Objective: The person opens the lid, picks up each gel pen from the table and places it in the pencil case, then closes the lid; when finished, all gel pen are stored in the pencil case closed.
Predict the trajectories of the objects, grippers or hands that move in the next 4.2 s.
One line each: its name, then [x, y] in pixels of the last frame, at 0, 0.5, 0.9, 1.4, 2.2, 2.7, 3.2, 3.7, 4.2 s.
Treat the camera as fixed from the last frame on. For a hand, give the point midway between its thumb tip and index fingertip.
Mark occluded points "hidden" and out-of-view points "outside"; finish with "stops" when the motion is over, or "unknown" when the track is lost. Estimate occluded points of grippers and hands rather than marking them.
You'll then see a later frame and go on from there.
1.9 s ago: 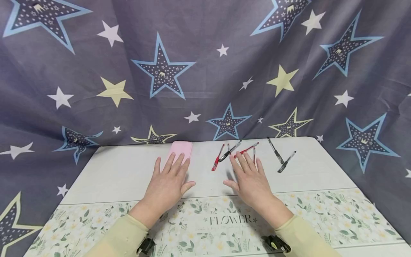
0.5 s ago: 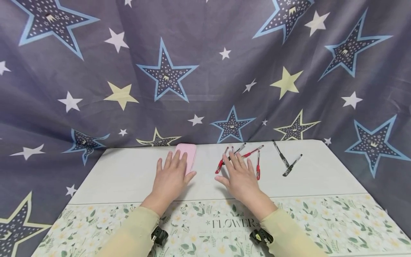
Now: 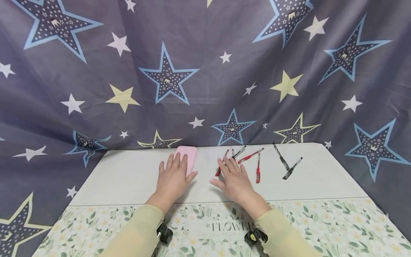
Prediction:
pink pencil case: [185, 160] [185, 161] [184, 162] [189, 166] [187, 172] [187, 178] [186, 178] [184, 178] [182, 178]
left hand: [187, 163] [185, 165] [182, 168] [181, 172] [178, 179] [180, 181] [178, 179] [174, 179] [173, 178]
right hand: [211, 169] [209, 169] [208, 170] [207, 171] [196, 172] [191, 174] [191, 174] [189, 178] [187, 182]

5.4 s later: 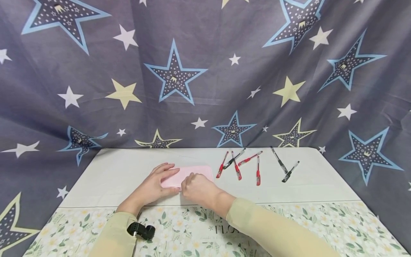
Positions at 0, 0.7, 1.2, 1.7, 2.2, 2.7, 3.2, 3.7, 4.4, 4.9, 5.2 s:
left hand: [176, 178] [174, 178] [168, 168] [158, 156] [151, 154] [152, 154] [152, 155] [155, 156] stops
right hand: [184, 181] [187, 180] [200, 168] [205, 173] [204, 182] [204, 185] [219, 168] [233, 155] [235, 154] [236, 158] [236, 160]

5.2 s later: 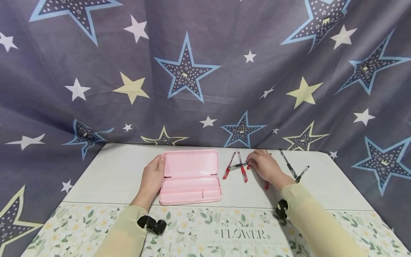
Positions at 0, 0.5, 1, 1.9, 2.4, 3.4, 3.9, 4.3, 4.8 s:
black gel pen: [242, 165] [243, 167] [241, 162] [211, 168] [193, 177] [188, 181] stops
right hand: [244, 161] [245, 164] [245, 163] [216, 168] [199, 176] [191, 180] [200, 175] [219, 165] [228, 160]

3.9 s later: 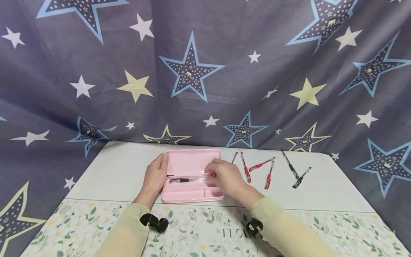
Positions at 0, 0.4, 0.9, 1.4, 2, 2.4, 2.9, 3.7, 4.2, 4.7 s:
red gel pen: [233, 161] [233, 161] [233, 161] [232, 167] [233, 166] [235, 167] [238, 165] [240, 161] [224, 166] [209, 173]
right hand: [203, 175] [221, 165] [230, 160] [228, 163] [228, 166] [229, 168] [232, 166] [233, 161] [218, 166] [203, 173]

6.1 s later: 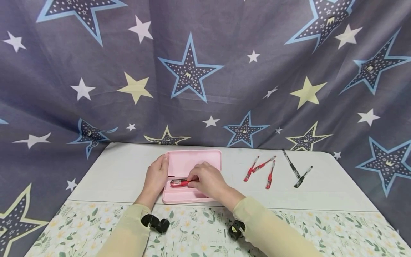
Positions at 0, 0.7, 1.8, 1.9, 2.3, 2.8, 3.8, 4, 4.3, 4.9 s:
red gel pen: [251, 169] [251, 169] [251, 169] [251, 169] [251, 169] [251, 169] [250, 170] [250, 170] [247, 170] [240, 162]
right hand: [184, 182] [185, 182] [213, 166] [217, 165] [232, 161] [243, 163] [245, 170] [244, 171] [242, 170] [234, 162]

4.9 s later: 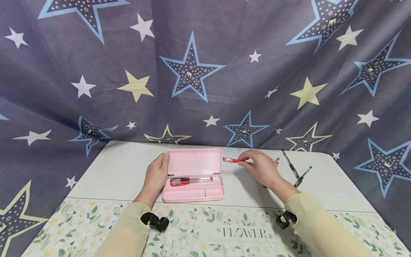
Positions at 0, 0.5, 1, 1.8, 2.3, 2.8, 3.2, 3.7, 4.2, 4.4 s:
red gel pen: [241, 161] [224, 167] [205, 175] [191, 184] stops
right hand: [234, 161] [218, 167] [198, 176] [186, 183] [185, 183] [185, 183] [185, 182] [195, 176] [222, 166] [233, 164]

